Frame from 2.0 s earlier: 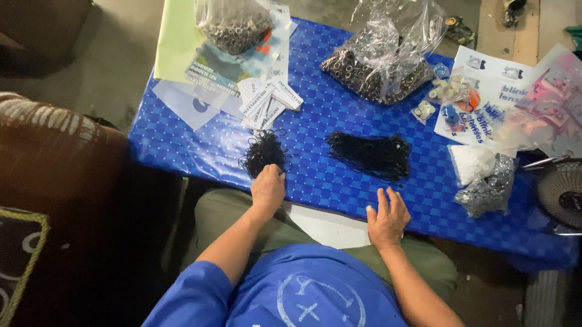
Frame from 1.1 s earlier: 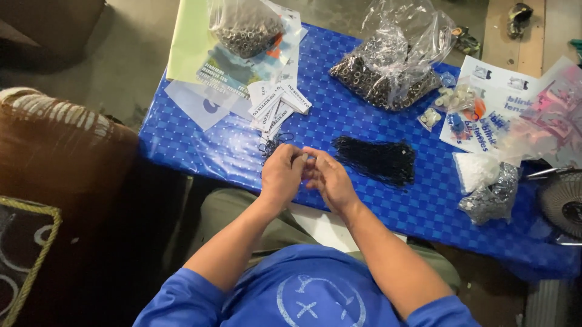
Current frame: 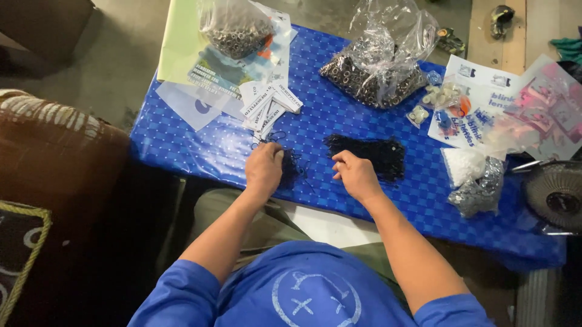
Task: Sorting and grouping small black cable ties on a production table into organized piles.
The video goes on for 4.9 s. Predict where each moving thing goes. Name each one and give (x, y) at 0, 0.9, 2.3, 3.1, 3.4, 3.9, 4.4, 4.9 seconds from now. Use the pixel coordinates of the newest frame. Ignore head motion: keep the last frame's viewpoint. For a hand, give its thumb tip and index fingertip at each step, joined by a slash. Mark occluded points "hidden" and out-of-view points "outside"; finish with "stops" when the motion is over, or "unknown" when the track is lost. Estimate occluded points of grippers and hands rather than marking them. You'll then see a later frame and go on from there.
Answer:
thin black tie: (305, 157) (348, 193) (363, 176) hidden hidden hidden hidden hidden
thin black tie: hidden hidden hidden hidden hidden (313, 183) (328, 184) (349, 189)
left hand: (281, 152)/(279, 150) (319, 188)/(317, 188) (341, 191)/(332, 167) (291, 190)/(287, 172) (292, 199)/(295, 175) (297, 201)/(300, 183) (303, 190)/(297, 179) (337, 206)/(347, 185)
right hand: (340, 166)/(333, 161) (384, 200)/(382, 193) (374, 202)/(392, 190) (350, 207)/(350, 192) (313, 194)/(304, 180) (325, 207)/(325, 190) (355, 202)/(358, 207) (357, 203)/(359, 204)

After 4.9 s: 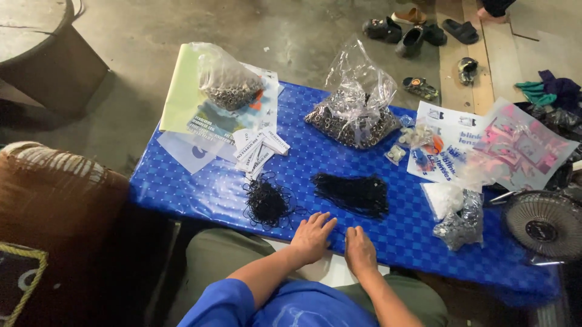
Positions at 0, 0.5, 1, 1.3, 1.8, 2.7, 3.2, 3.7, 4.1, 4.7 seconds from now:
thin black tie: (338, 223) (341, 227) (338, 222) (338, 223) (344, 213) hidden hidden hidden hidden hidden
thin black tie: hidden hidden hidden hidden hidden hidden hidden hidden (313, 197) (332, 232)
left hand: (327, 240)/(335, 219) (317, 222)/(313, 227) (304, 216)/(305, 208) (313, 239)/(311, 220) (330, 232)/(319, 210) (282, 222)/(278, 208) (291, 210)/(291, 208) (289, 187)/(283, 189) (297, 173)/(295, 176) (327, 234)/(326, 232)
right hand: (347, 237)/(349, 238) (367, 235)/(364, 233) (375, 232)/(371, 227) (367, 243)/(371, 230) (361, 239)/(375, 228) (362, 240)/(379, 224) (362, 241)/(377, 225) (369, 232)/(378, 220) (333, 220)/(330, 206) (341, 234)/(336, 227)

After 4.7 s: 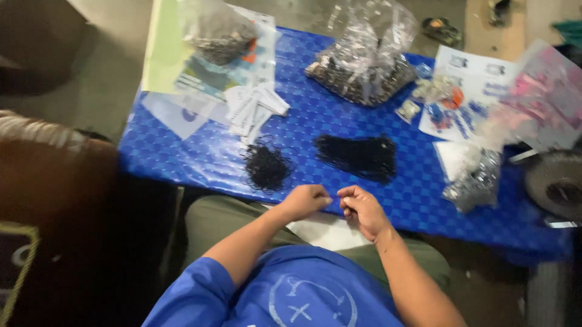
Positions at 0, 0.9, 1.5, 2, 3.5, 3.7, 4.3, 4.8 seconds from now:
tangled clump of black ties: (266, 167) (266, 167) (266, 167) (266, 167) (285, 153) (281, 148) (266, 164) (263, 169)
thin black tie: (335, 198) (348, 191) (349, 177) hidden hidden hidden hidden hidden
left hand: (330, 200)/(329, 198) (316, 195)/(320, 177) (330, 192)/(321, 169) (327, 192)/(321, 165) (277, 149)/(279, 137) (274, 145)/(276, 134) (267, 177)/(257, 160) (300, 195)/(301, 177)
right hand: (345, 200)/(340, 193) (381, 209)/(381, 199) (370, 205)/(382, 194) (370, 206)/(385, 188) (287, 169)/(286, 160) (282, 194)/(286, 186) (329, 222)/(326, 199) (312, 215)/(312, 197)

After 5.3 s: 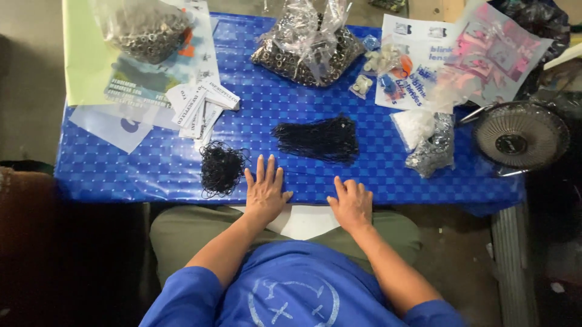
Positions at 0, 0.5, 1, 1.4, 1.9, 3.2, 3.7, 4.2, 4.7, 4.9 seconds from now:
thin black tie: (305, 174) (311, 161) (311, 159) hidden hidden hidden hidden hidden hidden hidden
thin black tie: hidden hidden hidden hidden hidden (280, 174) (286, 169) (309, 177) stops
left hand: (291, 193)/(280, 170) (297, 184)/(286, 159) (297, 182)/(287, 154) (243, 180)/(219, 153) (224, 167)/(223, 160) (215, 162)/(211, 157) (221, 173)/(209, 165) (281, 197)/(276, 172) (287, 198)/(279, 175) (286, 197)/(279, 175)
right hand: (330, 199)/(337, 180) (334, 187)/(346, 171) (333, 184)/(347, 166) (333, 190)/(347, 168) (310, 185)/(314, 166) (310, 183)/(307, 180) (322, 186)/(317, 183) (345, 184)/(347, 174) (345, 187)/(347, 177) (347, 183)/(349, 169)

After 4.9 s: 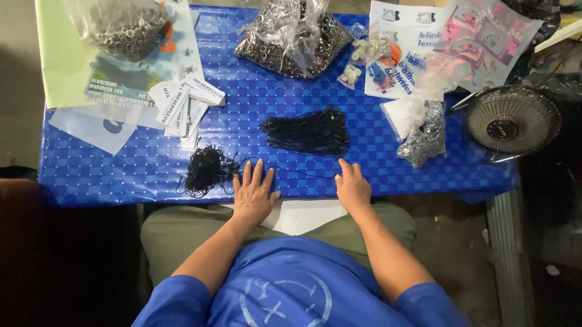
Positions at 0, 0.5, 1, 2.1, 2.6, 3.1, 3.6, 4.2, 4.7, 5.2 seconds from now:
tangled clump of black ties: (208, 170) (208, 170) (208, 170) (208, 170) (208, 170) (208, 170) (208, 170) (197, 167) (191, 170) (191, 170)
thin black tie: (306, 174) (303, 175) (304, 171) (309, 164) (306, 156) hidden hidden hidden hidden hidden
left hand: (279, 193)/(271, 171) (279, 195)/(270, 171) (280, 193)/(270, 171) (286, 192)/(281, 170) (284, 184)/(273, 162) (264, 172)/(264, 154) (236, 183)/(226, 165) (225, 174)/(219, 172) (243, 182)/(232, 163) (241, 191)/(232, 171)
right hand: (340, 175)/(342, 161) (335, 184)/(332, 175) (338, 185)/(337, 175) (337, 176)/(346, 158) (335, 176)/(343, 160) (333, 176)/(345, 156) (333, 176)/(343, 158) (333, 177)/(343, 160) (299, 186)/(299, 165) (278, 184)/(270, 169)

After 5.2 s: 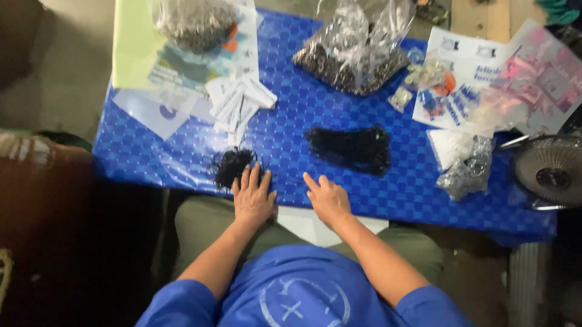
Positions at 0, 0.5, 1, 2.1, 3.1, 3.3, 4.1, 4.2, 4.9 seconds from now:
thin black tie: hidden (292, 183) (302, 186) (288, 185) (293, 182) (294, 184) (320, 178) (328, 179) (323, 183)
left hand: (275, 194)/(268, 173) (275, 192)/(265, 170) (273, 185)/(273, 170) (297, 200)/(303, 182) (290, 185)/(296, 173) (288, 179)/(294, 168) (282, 180)/(286, 168) (294, 188)/(296, 171) (292, 201)/(281, 175)
right hand: (310, 193)/(305, 176) (321, 201)/(315, 189) (330, 203)/(330, 191) (297, 196)/(291, 196) (295, 191)/(293, 177) (297, 190)/(295, 189) (358, 189)/(357, 187) (361, 190)/(361, 187) (366, 200)/(365, 198)

